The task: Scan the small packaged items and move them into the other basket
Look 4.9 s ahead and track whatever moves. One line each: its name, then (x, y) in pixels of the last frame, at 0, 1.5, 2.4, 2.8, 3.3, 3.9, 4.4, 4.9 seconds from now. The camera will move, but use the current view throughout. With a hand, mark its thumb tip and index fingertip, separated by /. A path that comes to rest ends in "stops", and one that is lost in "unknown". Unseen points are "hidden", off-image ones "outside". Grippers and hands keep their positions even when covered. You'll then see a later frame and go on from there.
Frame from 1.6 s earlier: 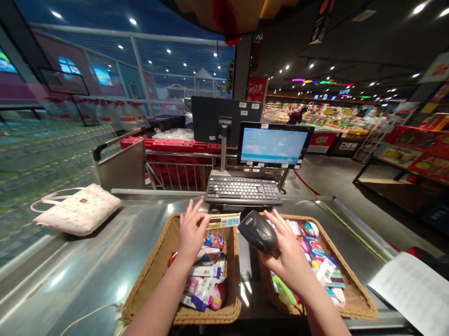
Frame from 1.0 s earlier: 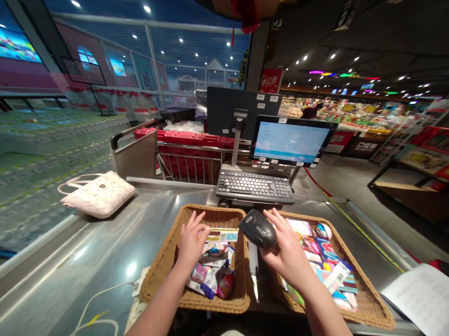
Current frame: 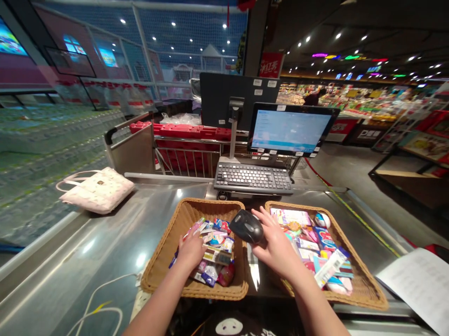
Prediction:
black handheld barcode scanner: (246, 227) (363, 225) (336, 219) (312, 212) (292, 215) (278, 214) (265, 213) (255, 216)
long white packet with purple ends: hidden hidden (287, 216) (266, 187) (255, 183) (238, 191) (223, 201) (214, 222)
left hand: (204, 246)/(206, 249) (308, 238)/(312, 240) (281, 209)/(278, 210) (260, 191)/(256, 191) (248, 189)/(243, 190) (231, 197)/(227, 197) (215, 207)/(213, 208) (206, 229)/(204, 230)
right hand: (257, 245)/(246, 226) (368, 245)/(363, 217) (342, 237)/(338, 210) (320, 230)/(313, 206) (303, 233)/(292, 210) (289, 232)/(278, 209) (275, 229)/(264, 212) (267, 231)/(256, 218)

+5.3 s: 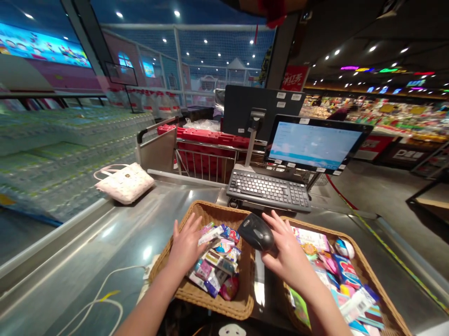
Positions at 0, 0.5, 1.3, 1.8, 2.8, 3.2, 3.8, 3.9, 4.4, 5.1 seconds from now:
black handheld barcode scanner: (255, 233) (242, 240) (280, 244) (374, 262) (382, 259) (366, 253) (308, 240) (297, 239) (277, 240) (247, 237)
long white packet with purple ends: (210, 236) (204, 240) (199, 250) stops
small clear box with purple label: hidden hidden hidden (324, 273) (324, 266) (311, 226) (273, 199) (266, 198) (240, 198) (213, 223)
left hand: (205, 240)/(206, 238) (198, 248)/(201, 241) (249, 244)/(253, 235) (308, 269)/(311, 255) (311, 274)/(318, 252) (295, 232)/(302, 215) (259, 208)/(265, 188) (252, 207)/(258, 187) (228, 207)/(233, 188) (203, 232)/(206, 214)
right hand: (268, 252)/(256, 233) (256, 259)/(243, 243) (290, 267)/(278, 233) (375, 282)/(376, 254) (388, 281)/(384, 251) (374, 277)/(369, 243) (317, 262)/(309, 230) (309, 262)/(298, 231) (286, 262)/(276, 231) (253, 257)/(246, 236)

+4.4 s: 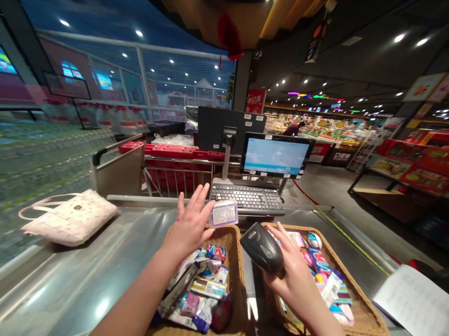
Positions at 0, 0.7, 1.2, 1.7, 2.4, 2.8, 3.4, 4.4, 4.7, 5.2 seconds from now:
black handheld barcode scanner: (262, 248) (235, 252) (230, 258) (224, 264) (242, 261) (287, 253) (364, 262) (357, 253) (344, 249) (316, 240)
small clear box with purple label: (224, 214) (198, 245) (198, 266) (198, 300) (202, 310) stops
long white packet with purple ends: (330, 290) (330, 290) (330, 290) (330, 290) (330, 290) (330, 290) (330, 290) (318, 253) (303, 226) (281, 206)
left hand: (212, 225)/(215, 204) (187, 258)/(189, 237) (189, 283)/(193, 255) (187, 310)/(201, 277) (199, 297)/(202, 275) (263, 282)/(269, 271) (335, 306)/(333, 297) (303, 251)/(301, 248) (283, 232)/(282, 232) (259, 213)/(259, 213)
right hand: (273, 268)/(260, 239) (243, 272)/(234, 252) (238, 278)/(229, 255) (233, 284)/(224, 260) (252, 285)/(241, 255) (297, 276)/(288, 245) (375, 286)/(366, 249) (364, 272)/(361, 238) (352, 267)/(348, 235) (323, 255)/(317, 230)

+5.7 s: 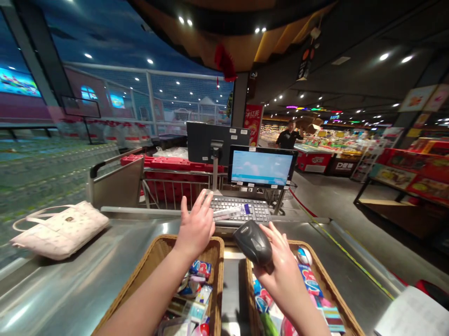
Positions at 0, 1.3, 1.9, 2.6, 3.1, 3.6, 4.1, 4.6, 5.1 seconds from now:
black handheld barcode scanner: (253, 243) (233, 251) (225, 251) (225, 255) (286, 245) (322, 246) (317, 241) (321, 242) (316, 242)
long white packet with purple ends: (230, 212) (196, 243) (191, 270) (194, 287) (163, 296) hidden hidden hidden hidden
orange lollipop: (277, 264) (277, 264) (277, 264) (277, 264) (277, 264) (277, 264) (277, 264) (279, 257) (279, 240)
left hand: (212, 219)/(213, 218) (181, 250)/(184, 249) (179, 279)/(184, 274) (187, 285)/(188, 280) (248, 263)/(249, 257) (266, 254)/(266, 254) (267, 254)/(268, 254) (270, 252)/(270, 255) (266, 244)/(266, 250)
right hand: (264, 265)/(252, 237) (240, 271)/(232, 250) (232, 270)/(225, 250) (234, 275)/(226, 259) (291, 266)/(285, 242) (325, 264)/(321, 244) (323, 259)/(316, 239) (327, 263)/(321, 241) (322, 262)/(316, 241)

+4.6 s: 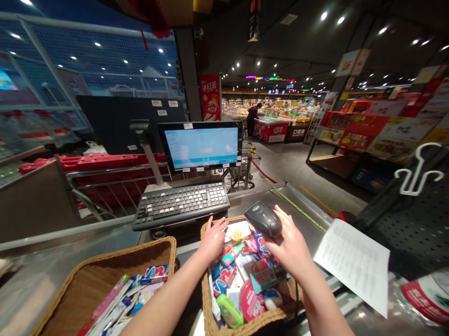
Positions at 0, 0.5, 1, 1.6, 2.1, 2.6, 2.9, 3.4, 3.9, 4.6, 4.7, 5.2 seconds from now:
black handheld barcode scanner: (263, 218) (259, 219) (244, 221) (195, 224) (172, 235) (156, 244) (150, 250) (137, 258) (145, 260) (254, 232) (261, 233) (279, 232)
orange lollipop: (236, 236) (233, 222) (215, 212) (183, 205) (163, 209) (149, 218) (143, 238) (149, 276) (162, 292) stops
left hand: (227, 235)/(228, 237) (219, 230)/(220, 236) (200, 222)/(199, 230) (165, 221)/(164, 230) (141, 228)/(141, 237) (123, 240)/(123, 250) (112, 263)/(113, 273) (119, 298)/(128, 298) (132, 303)/(138, 301) (231, 293)/(236, 271) (247, 299)/(250, 276) (261, 280)/(271, 268)
right hand: (268, 238)/(264, 217) (263, 239)/(259, 217) (251, 240)/(243, 219) (206, 245)/(194, 223) (180, 256)/(171, 236) (164, 266)/(156, 244) (155, 273)/(150, 252) (144, 281)/(138, 265) (151, 282)/(143, 263) (250, 255)/(254, 228) (257, 255)/(261, 228) (278, 253)/(280, 226)

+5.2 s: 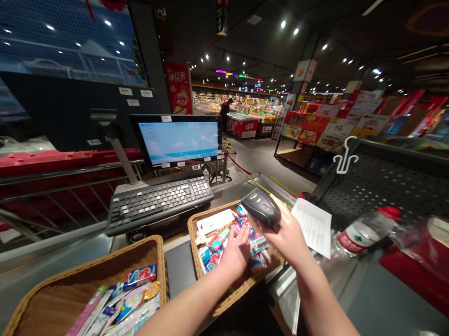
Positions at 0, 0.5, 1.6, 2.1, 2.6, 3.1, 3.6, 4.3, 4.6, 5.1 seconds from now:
black handheld barcode scanner: (261, 207) (266, 208) (221, 229) (194, 244) (174, 256) (150, 264) (124, 288) (172, 260) (221, 232) (259, 219)
flat teal striped packet: (258, 245) hidden (181, 207) (152, 218) (116, 235) (66, 282) (68, 329) (94, 317) (98, 317) (108, 316)
right hand: (262, 224)/(261, 203) (268, 223)/(266, 203) (223, 242)/(218, 225) (201, 259)/(187, 239) (181, 272)/(166, 252) (160, 282)/(149, 262) (136, 302)/(123, 281) (181, 275)/(168, 255) (223, 247)/(218, 227) (259, 231)/(258, 214)

